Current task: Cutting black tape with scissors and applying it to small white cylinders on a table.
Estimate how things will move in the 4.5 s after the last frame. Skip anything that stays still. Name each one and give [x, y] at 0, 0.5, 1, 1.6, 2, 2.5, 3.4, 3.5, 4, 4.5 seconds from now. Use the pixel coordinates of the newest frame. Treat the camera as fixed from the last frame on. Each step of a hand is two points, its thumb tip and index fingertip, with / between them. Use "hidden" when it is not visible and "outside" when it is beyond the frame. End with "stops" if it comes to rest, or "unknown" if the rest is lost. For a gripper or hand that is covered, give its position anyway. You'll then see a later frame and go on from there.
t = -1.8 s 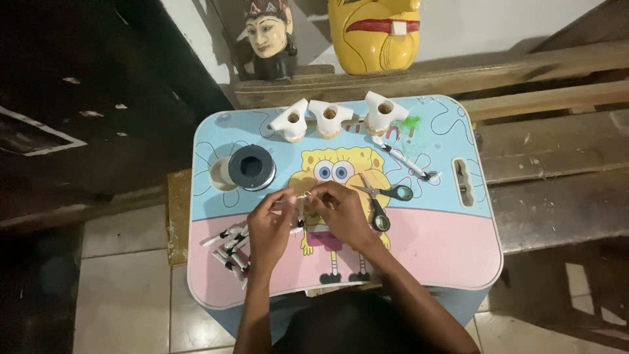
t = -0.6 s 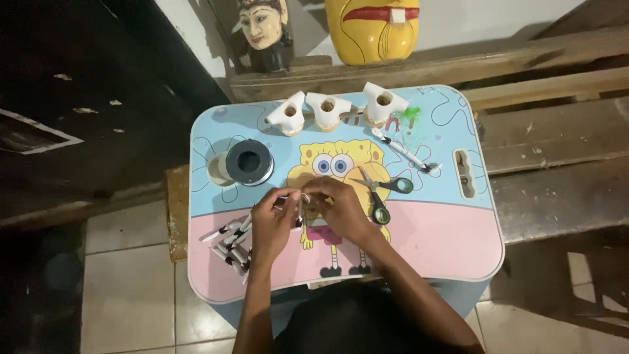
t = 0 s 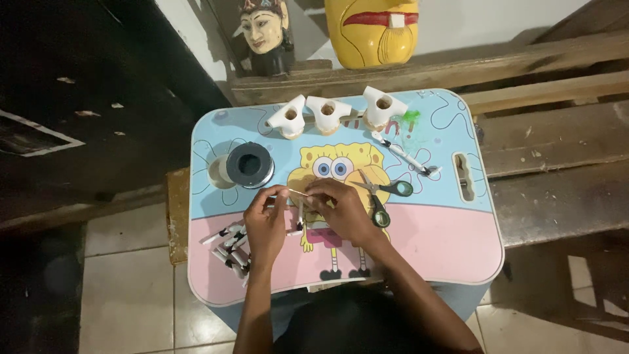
left hand: [283, 193]/[287, 190] [300, 199]/[302, 196] [300, 200]/[301, 197] [298, 204]/[299, 201] [298, 208]/[300, 204] [301, 203]/[302, 200] [296, 199]/[301, 198] [299, 201]/[302, 200] [303, 209]/[303, 209] [303, 210]/[302, 207]

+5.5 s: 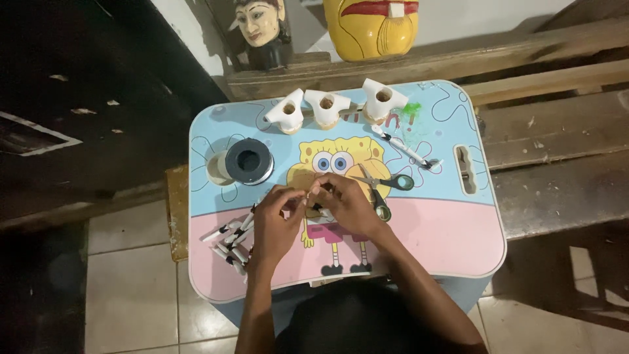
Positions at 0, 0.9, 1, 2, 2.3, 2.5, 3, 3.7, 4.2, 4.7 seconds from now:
scissors with black and green handles: [378, 186] [378, 186] [378, 186] [377, 190] [377, 189] [378, 188] [351, 204] [333, 215] [337, 216] [340, 217]
small white stick with black band: [288, 211] [286, 209] [287, 210] [293, 200] [291, 201] [292, 202] [297, 202] stops
left hand: [304, 202]/[304, 195] [299, 200]/[301, 191] [305, 199]/[303, 179] [315, 190]/[313, 184] [311, 187]/[311, 183] [310, 186]/[310, 182] [311, 184]/[310, 182] [310, 190]/[314, 190] stops
right hand: [310, 189]/[308, 192] [321, 181]/[316, 184] [319, 184]/[315, 184] [379, 212]/[389, 181] [382, 213]/[390, 185] [386, 206]/[392, 187] [361, 223]/[348, 191] [343, 232]/[331, 219] [347, 232]/[336, 222] [348, 236]/[334, 227]

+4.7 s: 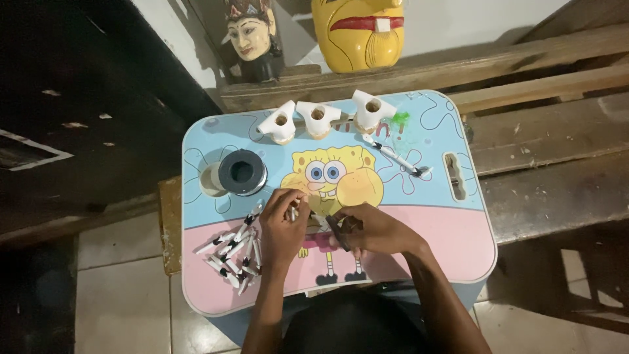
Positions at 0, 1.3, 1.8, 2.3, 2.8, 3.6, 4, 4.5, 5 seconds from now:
scissors with black and green handles: [333, 225] [339, 220] [357, 187] [362, 189] stops
small white stick with black band: [293, 212] [292, 212] [281, 211] [294, 218] [296, 220] [297, 222] [302, 224] stops
white puppet forearm with black band: [316, 217] [315, 217] [310, 212] [308, 212] [320, 206] [320, 200] [315, 199] [310, 201] [308, 201]
left hand: [303, 199]/[307, 198] [303, 200]/[306, 198] [293, 194]/[295, 185] [280, 205]/[287, 195] [283, 207]/[290, 202] [293, 208]/[295, 204] [297, 210]/[296, 206] [295, 215]/[296, 212] [293, 217]/[298, 212]
right hand: [342, 244]/[327, 235] [342, 243]/[336, 227] [358, 204]/[365, 196] [334, 212]/[330, 204] [327, 214]/[324, 205] [329, 205]/[320, 196] [325, 199]/[316, 194] [320, 197]/[310, 195] [317, 195]/[309, 192]

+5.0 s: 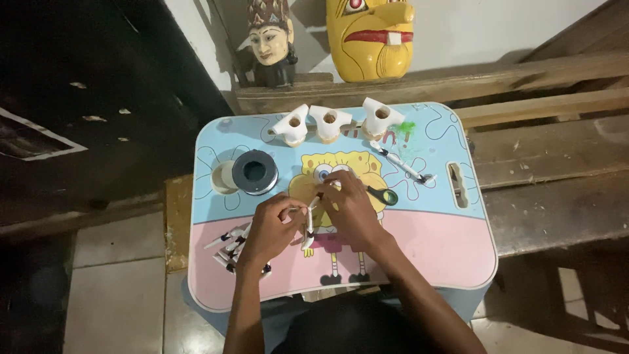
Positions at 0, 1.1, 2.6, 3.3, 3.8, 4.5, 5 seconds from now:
left hand: [302, 215]/[307, 210] [307, 216]/[307, 213] [294, 200]/[297, 193] [284, 204]/[287, 199] [280, 204]/[285, 201] [278, 202]/[280, 198] [283, 207]/[281, 196]
right hand: [325, 195]/[318, 192] [315, 218]/[306, 208] [307, 200]/[302, 195] [295, 198]/[293, 197] [295, 203]/[291, 199] [295, 198]/[294, 196] [293, 202]/[289, 200]

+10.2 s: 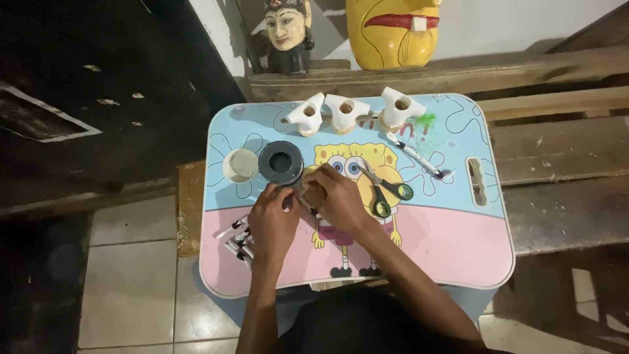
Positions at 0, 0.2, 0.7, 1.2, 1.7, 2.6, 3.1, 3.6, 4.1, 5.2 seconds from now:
scissors with black and green handles: [380, 188] [380, 188] [383, 189] [386, 192] [386, 193] [372, 204] [317, 210] [313, 204] [313, 205] [368, 198]
white puppet forearm with black band: hidden [308, 187] [314, 184] [316, 182] [314, 183] [311, 184] [311, 184] [310, 183] [309, 185] [326, 186]
left hand: [292, 198]/[292, 196] [292, 196]/[294, 194] [287, 194]/[290, 190] [304, 193]/[305, 189] [293, 196]/[293, 191] [284, 200]/[285, 194] [285, 200]/[286, 196] [288, 199]/[291, 194] [291, 198]/[292, 194] [327, 203]/[327, 201]
right hand: [309, 186]/[305, 182] [324, 180]/[318, 173] [396, 202]/[402, 194] [397, 214]/[408, 192] [389, 212]/[401, 179] [381, 217]/[376, 197] [329, 222]/[325, 199] [330, 220]/[316, 198] [325, 228]/[320, 207] [387, 211]/[384, 198]

